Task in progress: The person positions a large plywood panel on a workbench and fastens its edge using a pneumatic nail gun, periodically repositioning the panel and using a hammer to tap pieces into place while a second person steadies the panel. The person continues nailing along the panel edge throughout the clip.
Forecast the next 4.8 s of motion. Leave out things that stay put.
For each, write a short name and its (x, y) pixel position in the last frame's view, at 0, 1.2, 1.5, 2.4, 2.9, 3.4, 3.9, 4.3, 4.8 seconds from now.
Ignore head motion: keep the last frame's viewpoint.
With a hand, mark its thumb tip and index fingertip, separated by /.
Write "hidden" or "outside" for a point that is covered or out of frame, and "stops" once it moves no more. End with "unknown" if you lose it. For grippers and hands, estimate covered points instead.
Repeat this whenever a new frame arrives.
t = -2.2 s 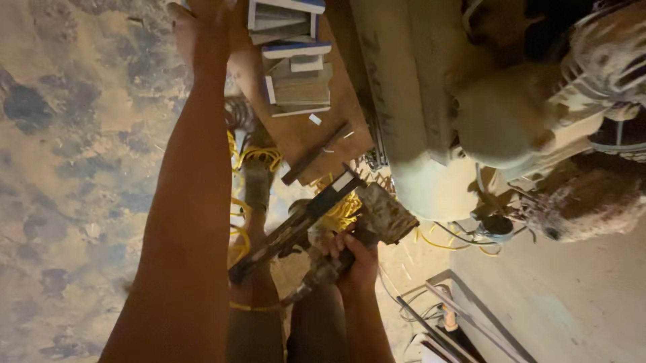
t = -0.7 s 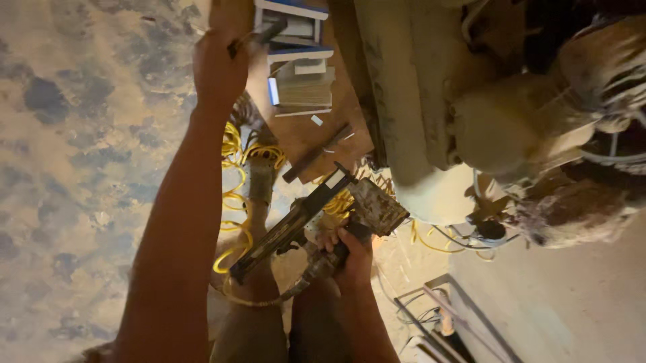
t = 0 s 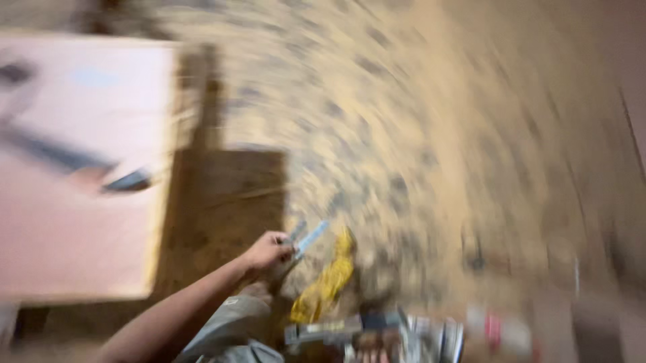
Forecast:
pneumatic nail gun: (376, 338) (218, 222) (133, 216) (131, 227) (79, 224) (1, 262) (158, 211) (178, 162) (152, 219)
bunch of nail strips: (306, 240) outside stops
yellow coiled air hose: (325, 282) (218, 274) (181, 301) (136, 299) (99, 282) (18, 333) (154, 284) (185, 263) (175, 302)
left hand: (295, 247)/(295, 252) (108, 197)/(106, 192) (117, 286)/(119, 265) (44, 278)/(52, 267) outside/(28, 230) outside (76, 225)/(115, 208) (134, 197)/(154, 191) (111, 271)/(102, 272)
right hand: (388, 320)/(387, 318) (203, 207)/(198, 208) (142, 226)/(144, 230) (137, 219)/(141, 225) (79, 211)/(80, 212) outside/(7, 268) (155, 228)/(162, 219) (185, 183)/(186, 176) (170, 225)/(156, 219)

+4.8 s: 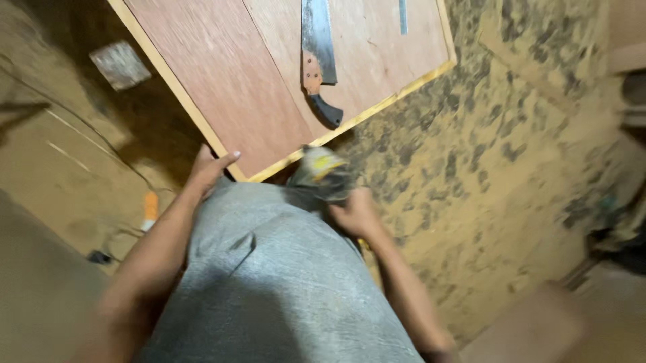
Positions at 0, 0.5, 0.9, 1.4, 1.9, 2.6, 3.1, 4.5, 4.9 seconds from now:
pneumatic nail gun: (323, 176) (315, 166) (317, 154) (329, 133) (303, 116) (247, 136) (271, 125) (316, 91) (292, 89)
yellow coiled air hose: (266, 220) (227, 225) (153, 256) (150, 273) (191, 277) (204, 290) (201, 277) (192, 254) (148, 275)
left hand: (246, 147)/(229, 127) (235, 148)/(221, 136) (239, 144)/(220, 129) (232, 135)/(191, 132) (289, 149)/(285, 154) (262, 135)/(273, 129) (281, 126)/(289, 125) (318, 120)/(317, 121) (242, 145)/(251, 142)
right hand: (329, 197)/(326, 181) (329, 181)/(322, 156) (336, 169)/(332, 136) (342, 153)/(341, 140) (321, 128)/(312, 125) (263, 144)/(257, 144) (288, 134)/(279, 133) (333, 105)/(328, 104) (299, 110)/(298, 107)

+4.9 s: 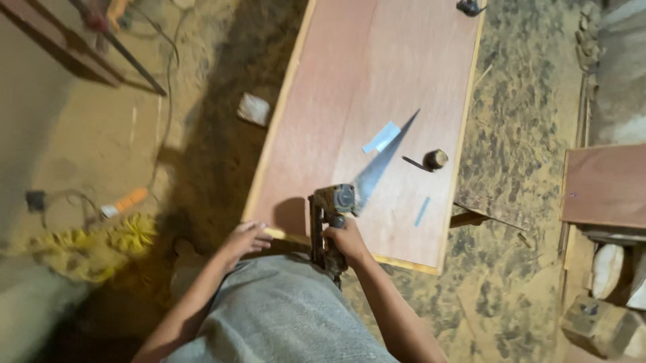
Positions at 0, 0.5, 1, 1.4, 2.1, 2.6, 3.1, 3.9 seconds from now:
pneumatic nail gun: (331, 217) (268, 179) (284, 83) outside outside outside outside outside
yellow coiled air hose: (101, 250) outside hidden hidden outside outside outside outside
left hand: (262, 224)/(268, 229) (137, 195)/(150, 200) (177, 93)/(184, 104) (210, 7)/(216, 22) outside outside outside outside
right hand: (325, 232)/(325, 230) (261, 192)/(264, 191) (277, 94)/(278, 95) outside outside outside outside outside

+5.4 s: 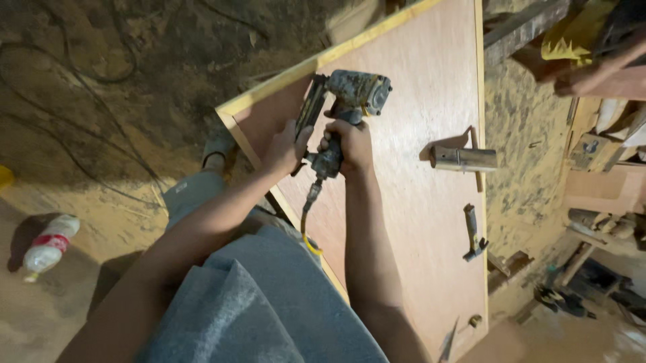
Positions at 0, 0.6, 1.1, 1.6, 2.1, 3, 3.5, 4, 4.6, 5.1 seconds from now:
pneumatic nail gun: (341, 113) (345, 156) (396, 228) (412, 251) stops
claw hammer: (473, 233) (473, 233) (473, 233) (473, 233) (472, 247) (347, 162) (374, 142) (375, 138) (397, 134) (397, 134)
long narrow plywood panel: (325, 212) (325, 212) (325, 212) (325, 212) (325, 212) (325, 212) (325, 212) (325, 212) (325, 212) (314, 219)
yellow coiled air hose: (311, 245) (327, 263) (343, 294) (373, 302) stops
left hand: (314, 123)/(302, 126) (313, 81)/(292, 52) (309, 83)/(293, 80) (316, 128)/(304, 101) (314, 147)/(307, 116) (295, 104)/(279, 89) (307, 112)/(288, 104) (302, 110)/(285, 79) (271, 149)/(262, 118) (281, 155)/(273, 141)
right hand: (329, 123)/(327, 113) (334, 172)/(333, 159) (381, 231)/(388, 235) (420, 240)/(420, 242) (486, 218)/(471, 216) (351, 182)/(336, 193) (364, 162)/(346, 177) (373, 162)/(370, 169) (320, 129)/(340, 113) (349, 143)/(349, 142)

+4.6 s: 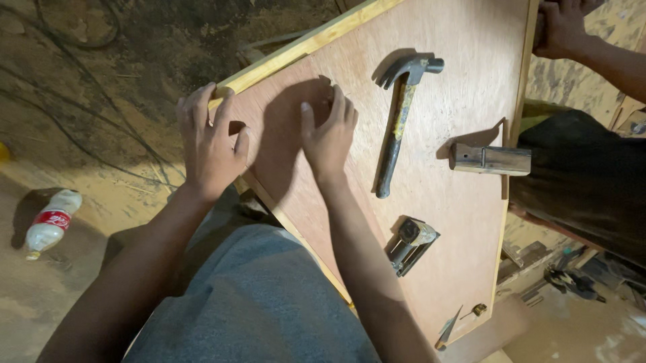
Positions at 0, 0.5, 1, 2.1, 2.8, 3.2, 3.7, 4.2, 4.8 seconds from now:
claw hammer: (401, 119) (401, 119) (401, 119) (401, 119) (401, 119) (401, 119) (401, 121) (370, 115) (379, 104)
long narrow plywood panel: (308, 197) (310, 200) (339, 226) (340, 229) (285, 212) (285, 207) (355, 224) (367, 226) (369, 218)
left hand: (245, 130)/(230, 92) (249, 142)/(237, 126) (264, 175)/(251, 152) (267, 185)/(254, 158) (246, 198)/(220, 177) (247, 177)/(229, 165) (260, 185)/(242, 164) (267, 194)/(248, 170) (266, 189)/(247, 164)
right hand: (306, 106)/(332, 87) (339, 127)/(339, 125) (343, 98)/(341, 84) (350, 112)/(354, 97) (465, 194)/(460, 190) (399, 189)/(410, 182) (388, 138)/(383, 134) (370, 130)/(375, 133) (372, 132)/(379, 120)

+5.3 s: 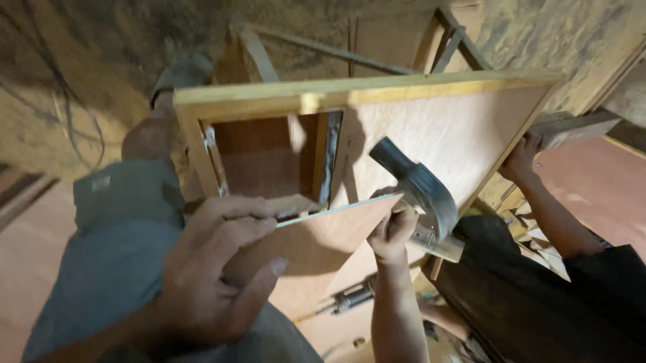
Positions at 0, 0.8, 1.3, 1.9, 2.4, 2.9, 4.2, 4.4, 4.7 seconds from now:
claw hammer: (406, 205) (406, 190) (406, 192) (443, 190) (372, 177) (419, 187) (329, 212) (308, 240) (297, 242)
long narrow plywood panel: (313, 252) (311, 251) (309, 249) (302, 248) (303, 261) (283, 227) (278, 232) stops
left hand: (274, 260)/(263, 227) (271, 259)/(258, 225) (266, 258)/(255, 221) (256, 300)/(239, 281) (259, 325)/(249, 287) (241, 189)/(236, 145) (305, 125)/(288, 91) (322, 117)/(326, 85) (321, 112)/(324, 95)
right hand: (367, 208)/(374, 203) (378, 201)/(380, 188) (376, 204)/(381, 198) (415, 191)/(409, 192) (362, 192)/(368, 184) (409, 191)/(402, 190) (330, 208)/(313, 206) (313, 235)/(294, 231) (298, 239)/(278, 235)

